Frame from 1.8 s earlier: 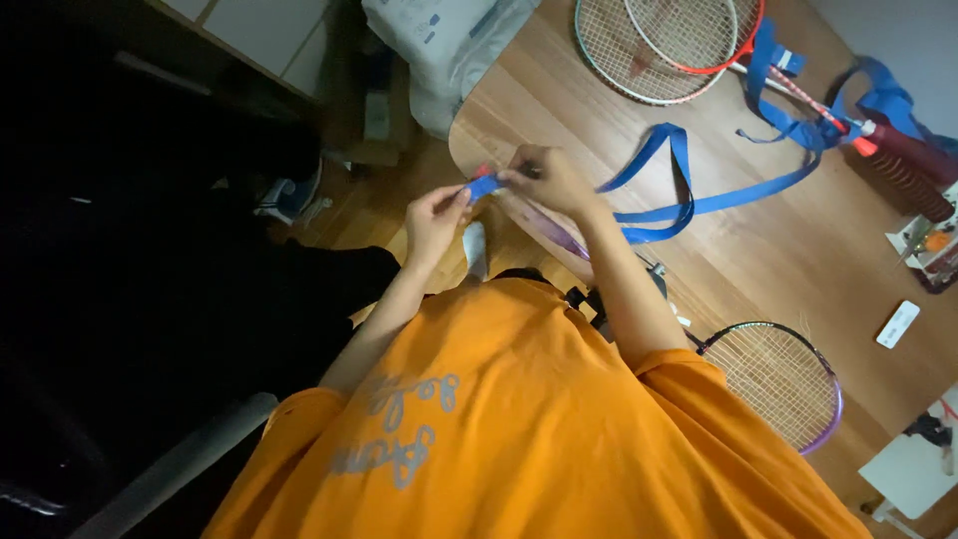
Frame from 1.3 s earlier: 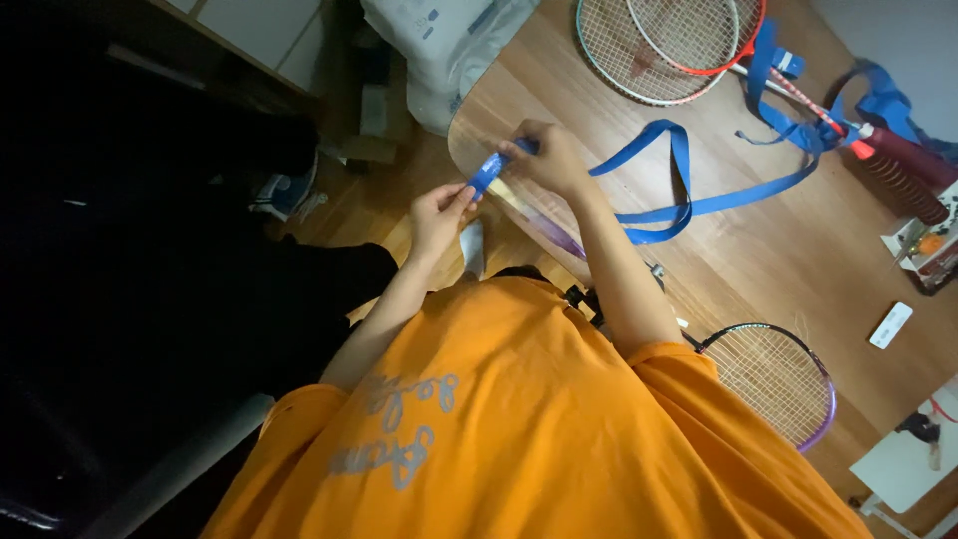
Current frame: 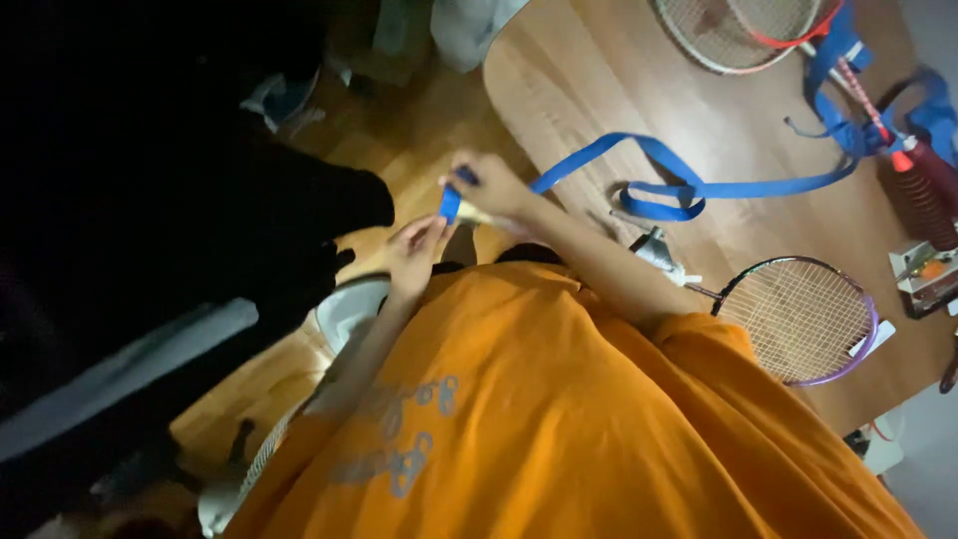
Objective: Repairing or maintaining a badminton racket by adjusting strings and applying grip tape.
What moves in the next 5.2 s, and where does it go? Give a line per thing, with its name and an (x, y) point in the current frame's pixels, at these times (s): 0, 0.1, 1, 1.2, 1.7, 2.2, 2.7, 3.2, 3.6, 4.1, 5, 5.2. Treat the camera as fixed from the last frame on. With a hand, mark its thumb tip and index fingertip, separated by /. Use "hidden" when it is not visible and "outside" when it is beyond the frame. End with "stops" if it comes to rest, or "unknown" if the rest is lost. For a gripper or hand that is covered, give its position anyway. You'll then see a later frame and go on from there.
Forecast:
blue grip tape: (621, 138) (622, 132) (643, 130) (633, 142) (612, 152) (593, 173) (442, 239) (423, 215) (437, 181) (443, 105) (419, 205) (415, 202)
purple and black badminton racket: (681, 280) (688, 275) (691, 267) (686, 275) (643, 287) (636, 286) (636, 277) (635, 279) (630, 277) (582, 244) (625, 254) (623, 253)
left hand: (441, 225)/(444, 219) (442, 217)/(446, 210) (462, 200)/(449, 190) (454, 207)/(468, 185) (433, 212)/(443, 191) (427, 210)/(438, 189) (425, 205)/(435, 182) (426, 203)/(438, 179) (420, 205)/(428, 186) (419, 188)/(419, 173) (410, 188)/(417, 168) (405, 190)/(418, 166)
right hand: (442, 180)/(455, 177) (451, 168)/(466, 166) (469, 174)/(470, 174) (465, 174)/(478, 169) (427, 252)/(467, 198) (496, 221)/(497, 220) (491, 276)/(492, 253) (423, 212)/(414, 211) (458, 151)/(431, 163) (495, 29)/(486, 32) (418, 226)/(411, 240) (415, 227)/(401, 234)

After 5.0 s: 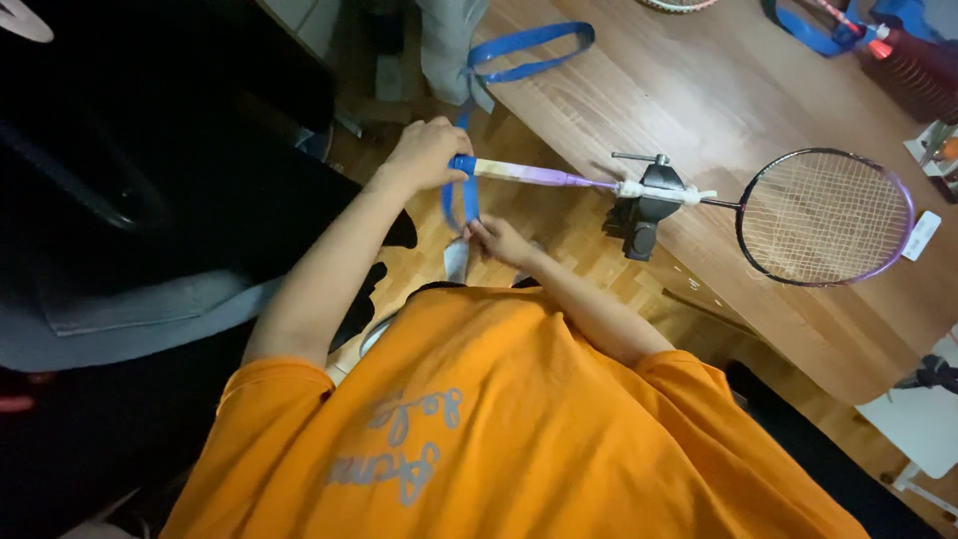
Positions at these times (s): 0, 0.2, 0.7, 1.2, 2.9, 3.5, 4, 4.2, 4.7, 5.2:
blue grip tape: (470, 198) (470, 188) (503, 72) (523, 86) (559, 60) (468, 83) (522, 108) (536, 46) (555, 49) (540, 53)
purple and black badminton racket: (686, 196) (684, 193) (670, 193) (685, 200) (671, 207) (686, 202) (688, 194) (658, 188) (687, 194) (678, 194)
left hand: (461, 180)/(465, 160) (457, 180)/(466, 155) (473, 170)/(460, 147) (473, 174)/(472, 155) (486, 178)/(488, 156) (474, 181)/(480, 158) (485, 168)/(479, 153) (485, 167)/(474, 150) (479, 170)/(482, 147) (477, 173)/(482, 154)
right hand: (472, 222)/(467, 236) (473, 209)/(461, 218) (500, 76)/(482, 65) (499, 226)/(498, 214) outside (485, 187)/(492, 164) (558, 90)/(540, 111) outside (523, 132)/(519, 126) (481, 182)/(502, 131)

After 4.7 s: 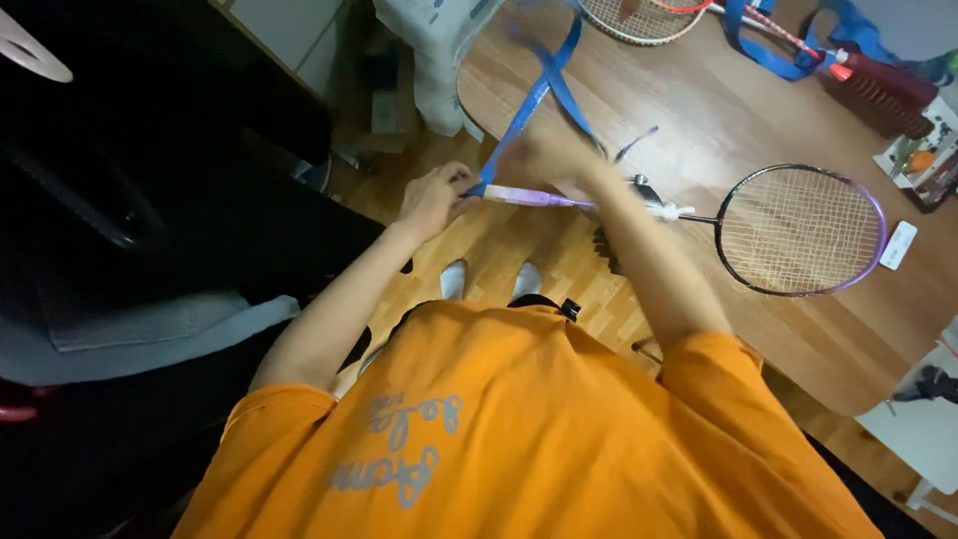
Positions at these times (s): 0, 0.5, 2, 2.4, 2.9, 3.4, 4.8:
blue grip tape: (539, 90) (526, 93) (502, 106) (500, 206) (480, 222) (517, 146) (493, 232)
left hand: (475, 201)/(477, 180) (473, 204)/(478, 186) (486, 200)/(484, 181) (485, 207)/(486, 189) (478, 213)/(486, 191) (489, 201)/(488, 182) (484, 218)/(493, 188)
right hand: (514, 164)/(511, 159) (477, 212)/(495, 164) (528, 148)/(512, 129) (476, 255)/(489, 229) (478, 249)/(473, 257) (543, 108)/(525, 117) (491, 258)/(480, 269)

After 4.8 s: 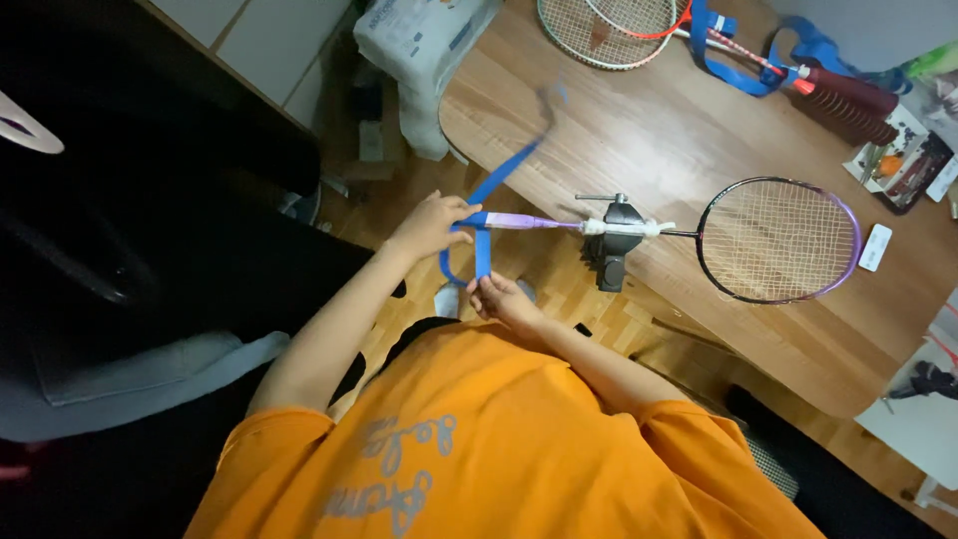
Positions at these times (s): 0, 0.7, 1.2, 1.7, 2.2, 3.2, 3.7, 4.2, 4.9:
blue grip tape: (482, 252) (487, 116) (472, 128) (480, 153) (505, 142) (479, 217) (498, 228) (527, 122) (517, 147)
purple and black badminton racket: (648, 229) (611, 225) (641, 220) (643, 222) (645, 224) (643, 227) (648, 227) (624, 229) (640, 224)
left hand: (472, 239)/(479, 210) (480, 220)/(463, 202) (478, 224)/(482, 203) (477, 227)/(480, 203) (488, 219)/(475, 212) (486, 228)/(487, 210) (495, 227)/(490, 207) (492, 225)/(480, 202) (494, 230)/(499, 208)

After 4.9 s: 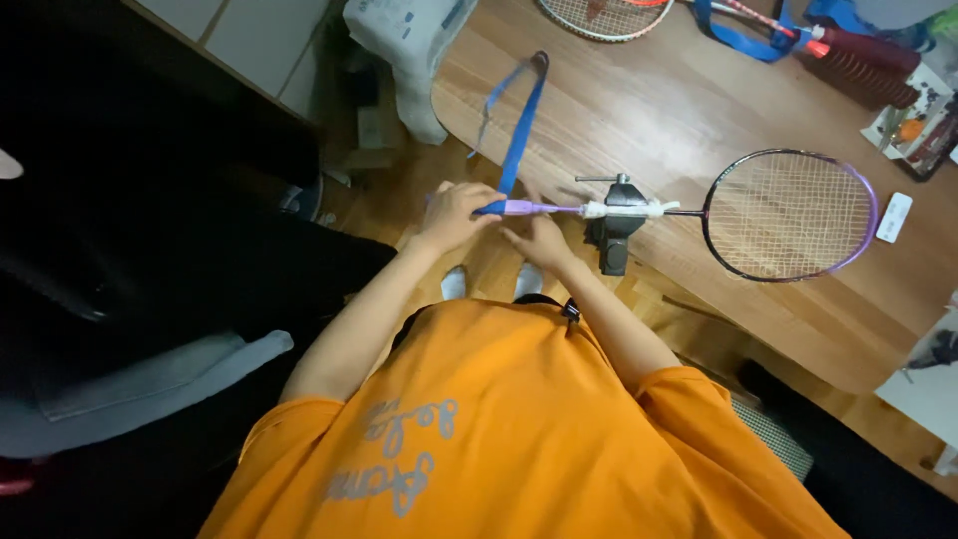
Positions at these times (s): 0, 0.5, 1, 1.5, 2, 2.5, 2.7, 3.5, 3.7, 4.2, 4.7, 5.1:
blue grip tape: (521, 135) (507, 242) (513, 135) (512, 128) (512, 144) (509, 227) (505, 194) (521, 160) (513, 194) (507, 205) (523, 180) (519, 181)
right hand: (503, 232)/(507, 206) (509, 267)/(503, 282) (537, 79)/(526, 101) (531, 183)/(517, 177) (502, 227)/(501, 214) (516, 238)/(507, 253) (520, 193)/(509, 200) (514, 232)/(511, 223) (515, 223)/(510, 212) (519, 217)/(507, 226) (575, 88)/(569, 75) (520, 232)/(526, 225)

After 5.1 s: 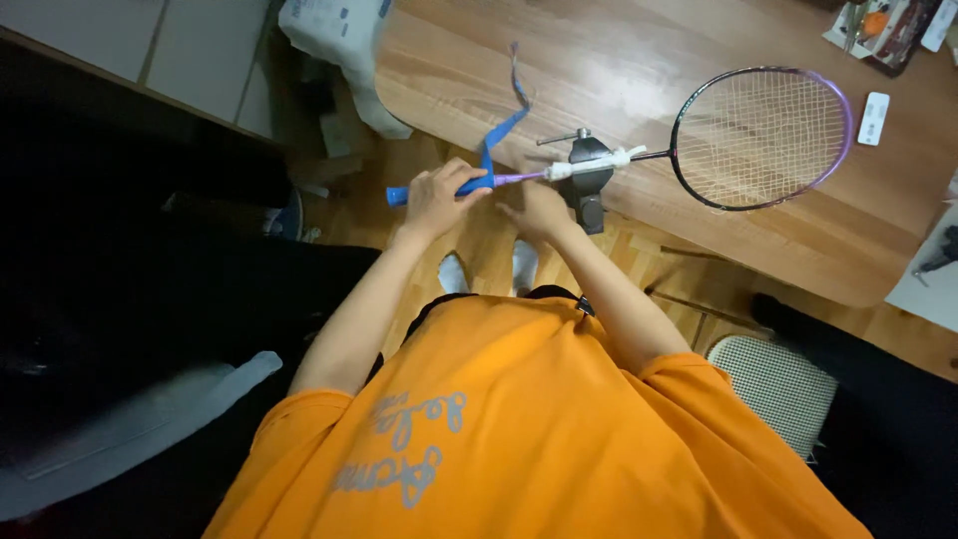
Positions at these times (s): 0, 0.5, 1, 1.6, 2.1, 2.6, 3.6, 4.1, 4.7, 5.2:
blue grip tape: (488, 157) (491, 192) (482, 165) (487, 167) (481, 173) (484, 180) (461, 186) (412, 177) (409, 190) (414, 180)
purple and black badminton racket: (618, 159) (620, 161) (615, 162) (620, 154) (615, 153) (619, 150) (609, 154) (610, 142) (606, 152) (608, 142)
left hand: (490, 192)/(484, 174) (489, 202)/(486, 175) (490, 172)/(482, 167) (488, 177)/(484, 168) (490, 172)/(480, 165) (492, 171)/(488, 165) (493, 173)/(473, 157) (489, 193)/(494, 156) (501, 176)/(481, 159) (499, 168)/(494, 164)
right hand: (503, 210)/(508, 201) (502, 221)/(492, 231) (497, 139)/(486, 162) (548, 110)/(508, 138) (507, 214)/(516, 221) (504, 202)/(502, 210) (494, 207)/(508, 179) (502, 190)/(498, 202) (539, 142)/(529, 152) (498, 179)/(499, 175)

